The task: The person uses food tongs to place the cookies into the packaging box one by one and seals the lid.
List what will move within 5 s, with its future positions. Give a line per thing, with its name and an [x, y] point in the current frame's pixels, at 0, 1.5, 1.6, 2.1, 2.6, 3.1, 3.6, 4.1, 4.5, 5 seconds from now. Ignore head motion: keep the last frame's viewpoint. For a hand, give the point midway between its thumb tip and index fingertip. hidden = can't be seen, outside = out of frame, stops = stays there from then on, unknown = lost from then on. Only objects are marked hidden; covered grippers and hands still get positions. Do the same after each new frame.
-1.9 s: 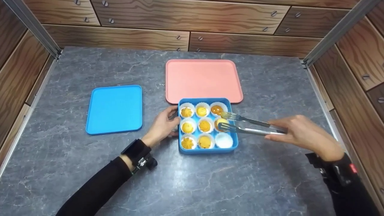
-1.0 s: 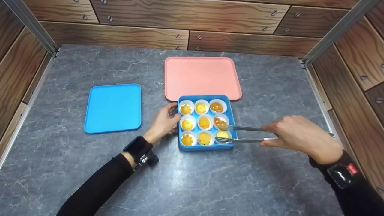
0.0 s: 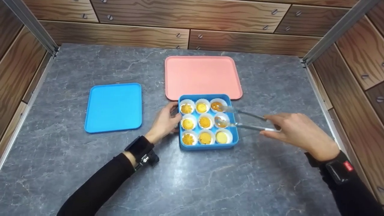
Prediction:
metal food tongs: [267, 124] [273, 105] stops
blue square box lid: [114, 107] [114, 107] [114, 107] [114, 107] [114, 107] [114, 107] [114, 107] [113, 107] [116, 99] [138, 78]
left hand: [187, 112] [187, 112] [187, 112] [187, 112] [187, 112] [184, 107] [119, 94] [97, 106] [101, 98] [124, 83]
right hand: [265, 129] [274, 112] [274, 112] [276, 116] [274, 115] [251, 108] [245, 110] [242, 112] [243, 112] [240, 111]

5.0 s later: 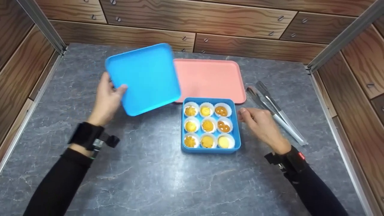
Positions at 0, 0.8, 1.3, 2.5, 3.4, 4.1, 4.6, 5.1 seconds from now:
blue square box lid: [143, 79] [215, 107] [214, 110] [213, 120] [212, 122] stops
left hand: [130, 83] [193, 105] [195, 111] [193, 117] [192, 119] [192, 120] [199, 118] [203, 118]
right hand: [244, 115] [240, 110] [241, 108] [241, 114] [239, 116] [238, 117] [231, 114] unknown

